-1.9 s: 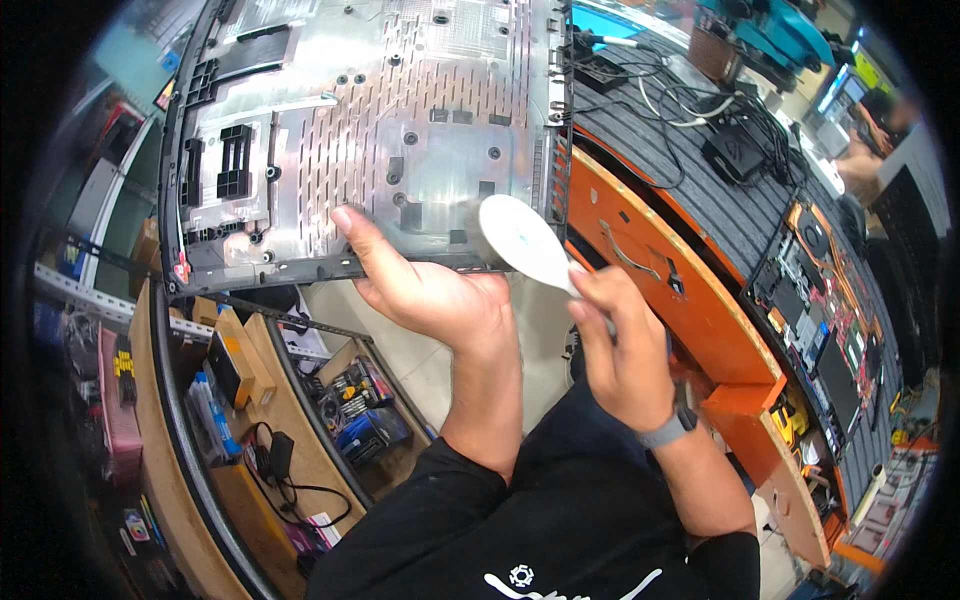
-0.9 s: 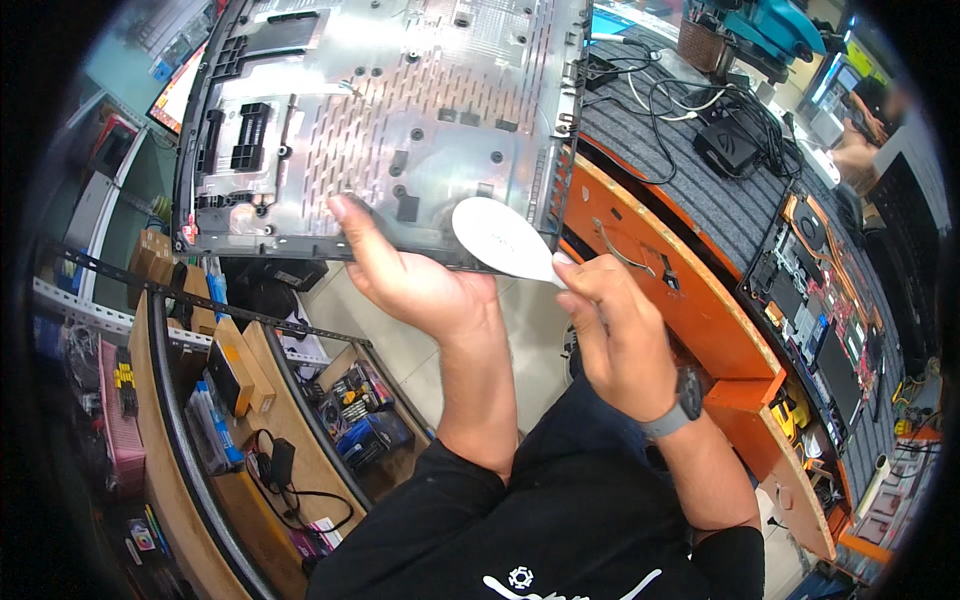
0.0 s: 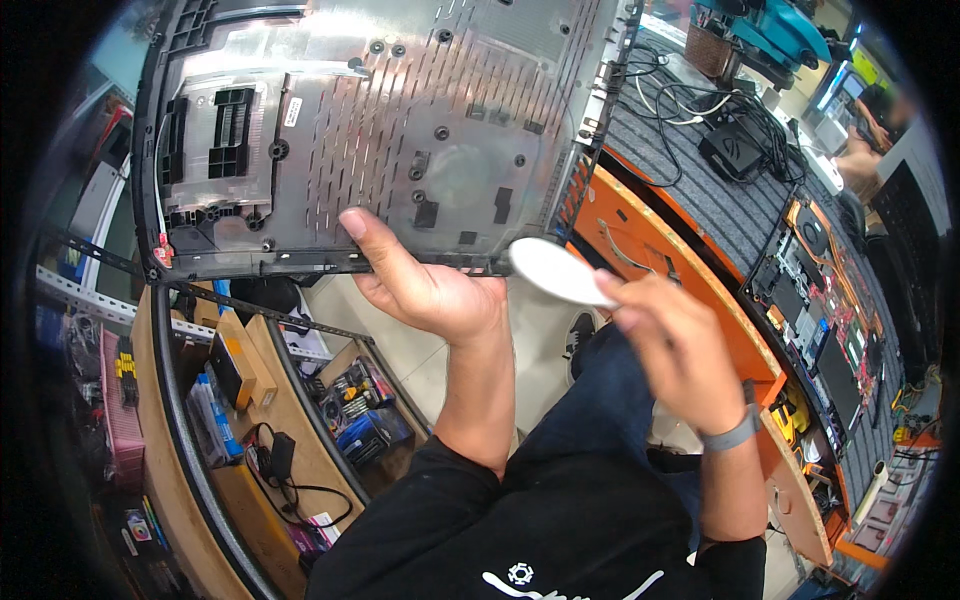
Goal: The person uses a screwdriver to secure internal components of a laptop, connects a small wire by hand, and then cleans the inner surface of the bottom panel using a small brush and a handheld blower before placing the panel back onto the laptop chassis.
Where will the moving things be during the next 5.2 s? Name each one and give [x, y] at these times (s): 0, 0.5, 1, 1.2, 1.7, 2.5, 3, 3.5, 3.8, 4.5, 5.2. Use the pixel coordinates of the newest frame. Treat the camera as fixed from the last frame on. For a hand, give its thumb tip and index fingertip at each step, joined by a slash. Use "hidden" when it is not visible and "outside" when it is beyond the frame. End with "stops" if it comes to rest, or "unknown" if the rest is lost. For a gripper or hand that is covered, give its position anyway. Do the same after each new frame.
black laptop bottom panel: [382, 112] [440, 95] [492, 109] [496, 108] [463, 136] [445, 126] [438, 143] [477, 165] [480, 169] [478, 177] [488, 181]
small white brush: [578, 280] [762, 212] [818, 169] [821, 173] [900, 318] [864, 465] stops
cream handheld air blower: [870, 492] [870, 492] [870, 492] [870, 492] [870, 492] [874, 482] [900, 419] [779, 219] [763, 205] [489, 382] [466, 351]
left hand: [330, 218]/[330, 176] [326, 218]/[339, 195] [331, 278]/[345, 245] [327, 278]/[335, 246] [329, 269]/[349, 244] [339, 243]/[362, 223] [327, 265]/[351, 238] [314, 302]/[334, 264] [318, 299]/[336, 264] [349, 288]/[380, 250] [349, 293]/[381, 253]
right hand: [621, 324]/[601, 297] [784, 250]/[783, 218] [850, 179]/[848, 162] [857, 174]/[852, 167] [901, 351]/[893, 341] [866, 484]/[870, 498] [892, 450]/[883, 399] [799, 234]/[751, 199] [789, 223]/[739, 192] [509, 401]/[506, 392] [486, 363]/[482, 365]

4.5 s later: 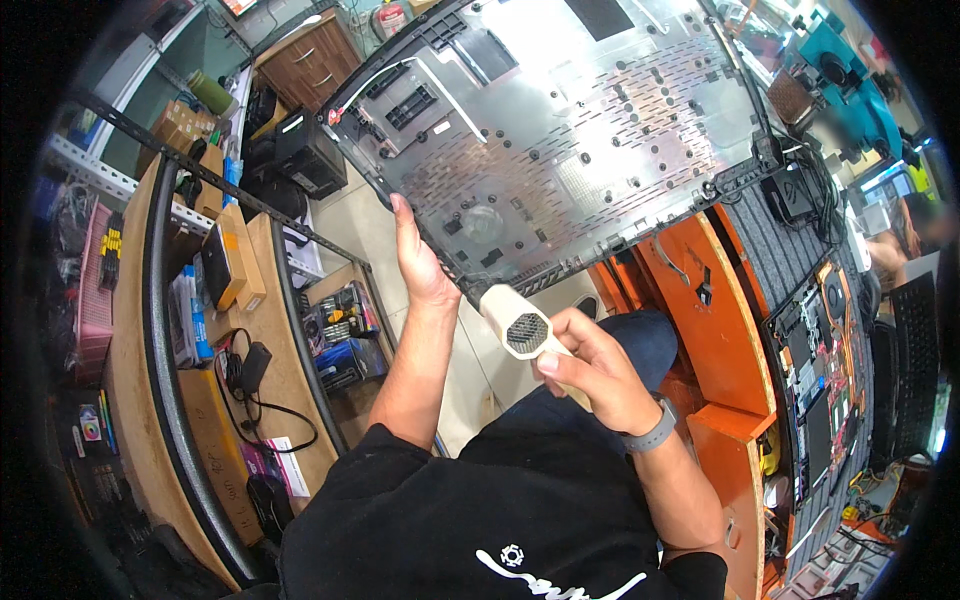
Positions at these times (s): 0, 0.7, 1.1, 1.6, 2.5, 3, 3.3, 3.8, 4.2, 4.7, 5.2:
black laptop bottom panel: [562, 127] [571, 134] [559, 148] [560, 137] [561, 141] [585, 153] [587, 144] [629, 161] [629, 157] [642, 170] [602, 145]
cream handheld air blower: [528, 336] [522, 296] [672, 285] [589, 346] [768, 289] [869, 241] [690, 321] [571, 305] [514, 287] [486, 188] [547, 335]
left hand: [390, 197]/[434, 167] [389, 203]/[434, 171] [371, 208]/[409, 174] [370, 206]/[410, 168] [360, 213]/[399, 173] [377, 212]/[416, 180] [390, 209]/[429, 179] [433, 219]/[488, 200] [423, 223]/[480, 215] [448, 231]/[493, 255] [404, 217]/[456, 188]
right hand: [540, 361]/[534, 352] [536, 315]/[524, 316] [660, 322]/[672, 293] [610, 362]/[607, 350] [762, 311]/[751, 298] [876, 266]/[835, 232] [699, 354]/[687, 328] [594, 340]/[569, 326] [541, 329]/[523, 316] [511, 213]/[491, 221] [571, 359]/[559, 350]

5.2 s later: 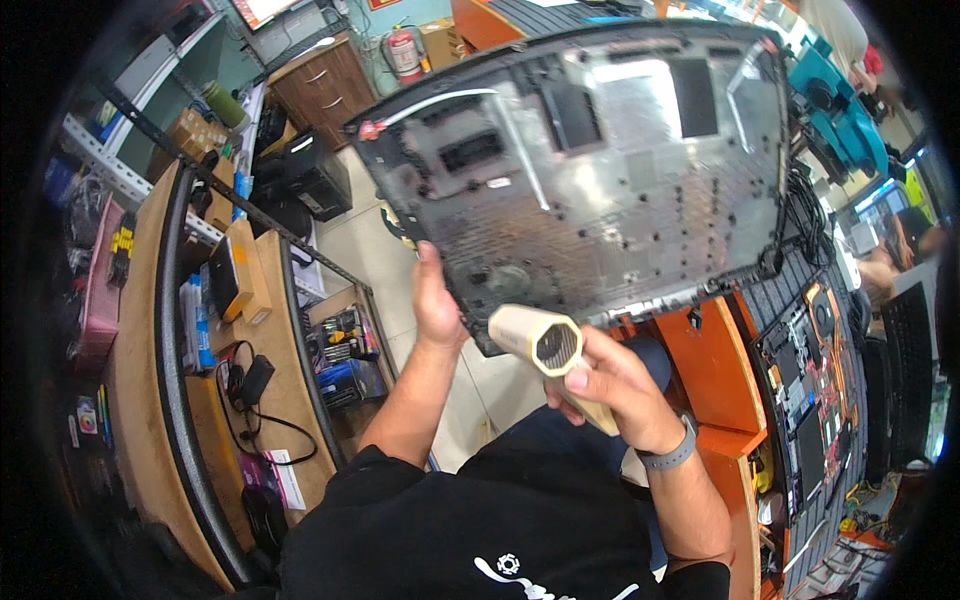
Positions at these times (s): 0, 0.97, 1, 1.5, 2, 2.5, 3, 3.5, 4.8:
black laptop bottom panel: [600, 180] [631, 189] [633, 185] [726, 166] [856, 334] [880, 441] [871, 439] [864, 436] [819, 398]
cream handheld air blower: [547, 352] [814, 500] [820, 514] [808, 562] [818, 564] [830, 566] hidden hidden hidden
left hand: [416, 242]/[465, 217] [404, 210]/[432, 188] [410, 207]/[435, 184] [514, 138]/[539, 121] [819, 181]/[833, 181] [888, 303]/[887, 282] [869, 294]/[885, 282] [896, 274]/[900, 257] [811, 293]/[804, 273]
right hand: [570, 373]/[558, 367] [824, 537]/[795, 480] [826, 548]/[806, 496] [799, 565]/[805, 575] [855, 534]/[871, 510] [859, 542]/[869, 533] unknown

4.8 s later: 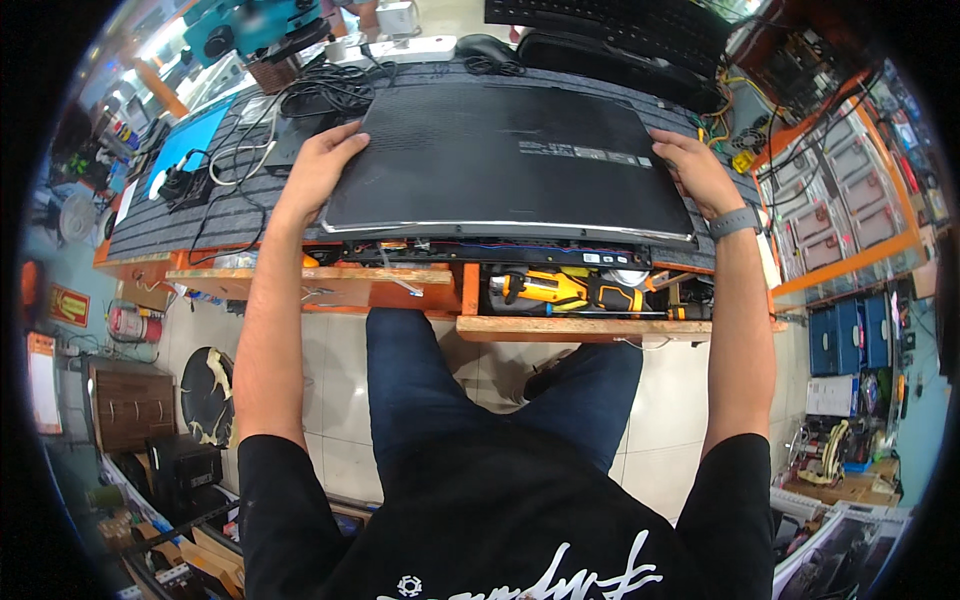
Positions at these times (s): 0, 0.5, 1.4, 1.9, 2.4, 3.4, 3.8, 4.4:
black laptop bottom panel: [507, 159] [510, 149] [329, 129] [321, 124] [295, 103] [506, 134] [485, 147] [507, 152]
left hand: [365, 137]/[363, 127] [355, 121]/[356, 117] [318, 96]/[328, 98] [324, 91]/[334, 85] [289, 74]/[303, 76] [333, 109]/[347, 100] [345, 114]/[355, 107] [312, 137]/[324, 122]
right hand: [658, 144]/[648, 136] [664, 135]/[651, 124] [676, 111]/[659, 113] [679, 114]/[661, 103] [682, 103]/[665, 108] [655, 127]/[642, 128] [684, 168]/[668, 158] [669, 217]/[673, 178]

